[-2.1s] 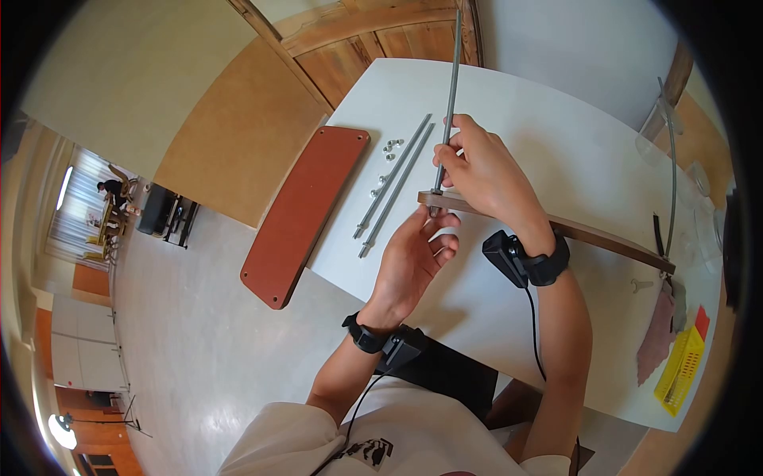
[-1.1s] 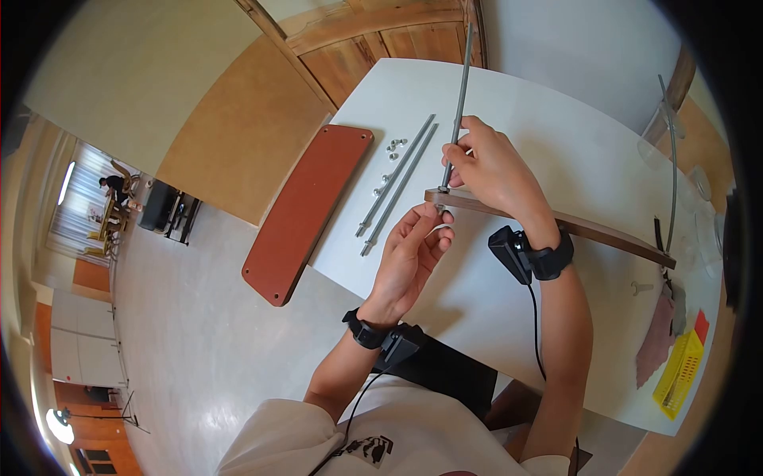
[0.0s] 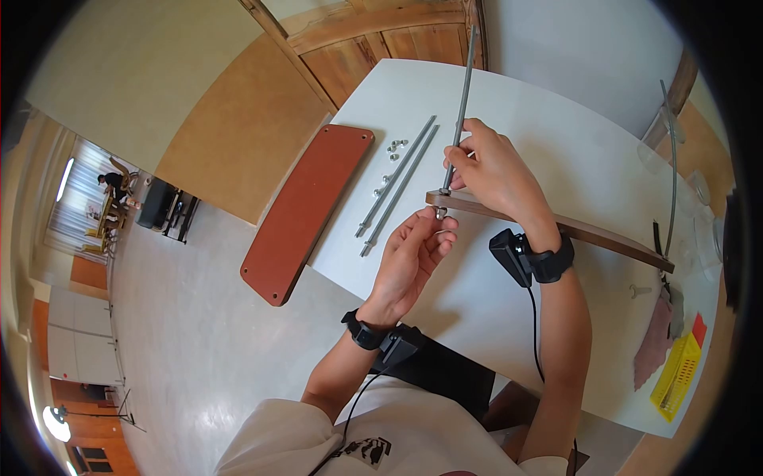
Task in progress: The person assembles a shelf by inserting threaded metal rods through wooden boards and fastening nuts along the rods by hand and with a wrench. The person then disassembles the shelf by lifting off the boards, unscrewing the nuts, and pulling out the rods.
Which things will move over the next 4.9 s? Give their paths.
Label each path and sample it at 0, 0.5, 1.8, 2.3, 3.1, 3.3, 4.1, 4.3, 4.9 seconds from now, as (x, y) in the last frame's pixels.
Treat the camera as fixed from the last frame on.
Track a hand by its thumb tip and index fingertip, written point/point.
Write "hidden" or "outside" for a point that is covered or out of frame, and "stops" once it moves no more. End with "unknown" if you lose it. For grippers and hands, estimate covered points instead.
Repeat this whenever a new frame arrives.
dark brown wooden board: (561, 225) (561, 225) (561, 225) (561, 225) (561, 225) (561, 225) (567, 236) (573, 239) (561, 235)
threaded metal rod: (461, 117) (461, 117) (458, 111) (456, 111) (454, 114) (454, 114) (438, 111) (444, 105) (458, 110)
small silver nut: (441, 213) (444, 215) (444, 219) (440, 219) (362, 198) (362, 199) (372, 205) (372, 205) hidden
left hand: (427, 211)/(442, 213) (436, 212)/(453, 218) (432, 211)/(453, 223) (431, 213)/(448, 227) (366, 200)/(364, 194) (368, 202)/(367, 195) (452, 195)/(460, 204) (452, 193)/(460, 203) (446, 192)/(454, 206)
right hand: (451, 147)/(461, 152) (449, 147)/(460, 150) (450, 149)/(454, 142) (447, 148)/(454, 142) (452, 149)/(456, 144) (451, 150)/(456, 144) (436, 156)/(453, 140) (434, 191)/(451, 151) (494, 230)/(483, 214)

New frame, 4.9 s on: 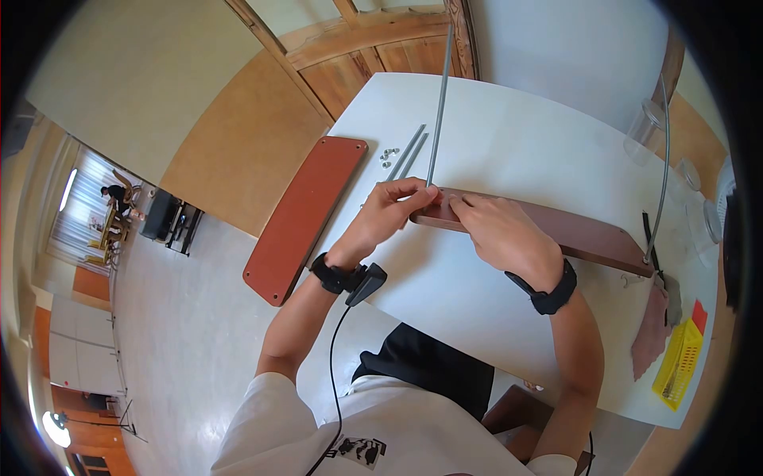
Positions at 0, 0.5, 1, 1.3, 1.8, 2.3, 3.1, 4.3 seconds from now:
dark brown wooden board: (544, 226) (540, 232) (540, 233) (541, 233) (546, 229) (529, 221) (541, 216) (509, 211)
threaded metal rod: (440, 117) (403, 166) (409, 182) (403, 181) stops
threaded metal rod: (666, 169) (666, 169) (666, 169) (666, 169) (666, 169) (666, 169) (656, 206) (642, 180)
small silver nut: hidden hidden hidden hidden hidden hidden (610, 251) (620, 265)
left hand: (429, 190)/(438, 203) (383, 210)/(391, 219) (381, 230)/(375, 223) (381, 234)/(370, 232) (401, 242)/(391, 199) (406, 207)/(415, 192) (401, 170)/(390, 149) (619, 264)/(629, 271)
right hand: (478, 225)/(467, 211) (485, 238)/(478, 232) (483, 238)/(472, 230) (483, 239)/(470, 227) (468, 226)/(472, 229) (563, 153)/(573, 144) (620, 195)/(617, 193) (628, 201)/(628, 185)

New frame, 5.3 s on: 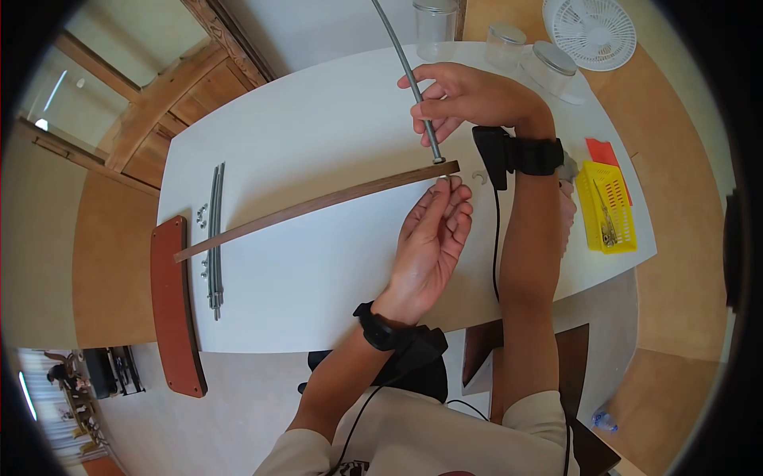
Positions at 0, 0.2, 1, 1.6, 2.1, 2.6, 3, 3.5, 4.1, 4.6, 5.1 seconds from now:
dark brown wooden board: (317, 203) (316, 203) (304, 201) (306, 209) (304, 209) (296, 210) (290, 212) (289, 206) (285, 210) (288, 209) (295, 210)
threaded metal rod: (414, 83) (410, 85) (403, 89) (404, 97) (403, 98) (413, 111) (428, 104) (434, 123) (433, 126) (435, 118) (434, 127)
small silver nut: (447, 178) (446, 181) (438, 179) (438, 186) (439, 188) (437, 198) (435, 207) (424, 216) (429, 227) stops
left hand: (430, 181)/(453, 183) (438, 180)/(454, 180) (439, 180)/(448, 186) (433, 184)/(452, 182) (428, 183)/(456, 185) (419, 195)/(448, 209) (423, 207)/(447, 235) (404, 214)/(445, 227) (407, 221)/(452, 250) stops
right hand: (415, 107)/(402, 89) (414, 110)/(406, 95) (406, 111)/(391, 100) (407, 114)/(390, 102) (405, 117)/(384, 101) (412, 134)/(404, 131) (428, 142)/(413, 138) (433, 146)/(413, 138) (434, 149)/(414, 137) (436, 146)/(414, 130) (437, 145)/(413, 128)

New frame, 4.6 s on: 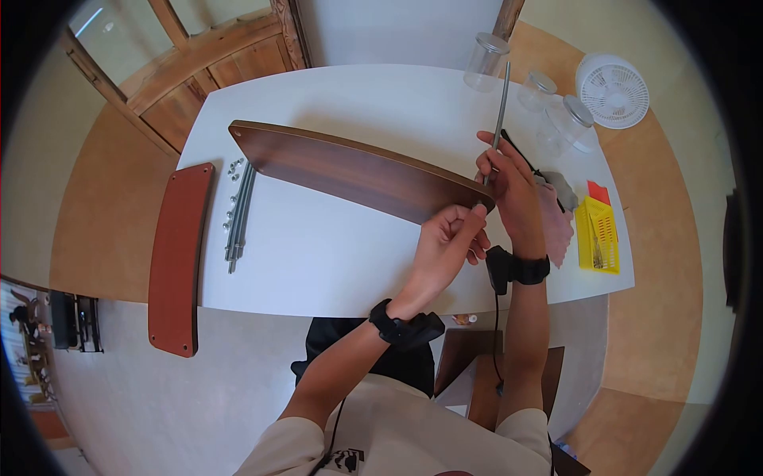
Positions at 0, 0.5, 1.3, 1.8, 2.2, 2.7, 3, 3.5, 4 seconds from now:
dark brown wooden board: (355, 171) (366, 172) (383, 175) (371, 177) (361, 177) (357, 176) (360, 176) (383, 183) (405, 201)
threaded metal rod: (498, 131) (496, 137) (499, 139) (496, 140) (496, 131) (497, 129) (495, 133) (501, 138) (608, 146)
small silver nut: (478, 213) (477, 211) (475, 216) (473, 221) (346, 244) (218, 230) stops
left hand: (469, 200)/(487, 229) (468, 199)/(491, 232) (463, 206)/(485, 218) (462, 210)/(481, 229) (349, 250)/(349, 254) (218, 231)/(209, 233) (219, 220)/(210, 219) (334, 174)/(342, 149) (378, 224)/(393, 199)
right hand: (495, 151)/(478, 136) (495, 151)/(477, 134) (496, 152)/(479, 135) (495, 153)/(478, 134) (493, 149)/(475, 132) (494, 150)/(475, 131) (495, 150)/(474, 132) (499, 158)/(480, 138) (591, 160)/(584, 133)

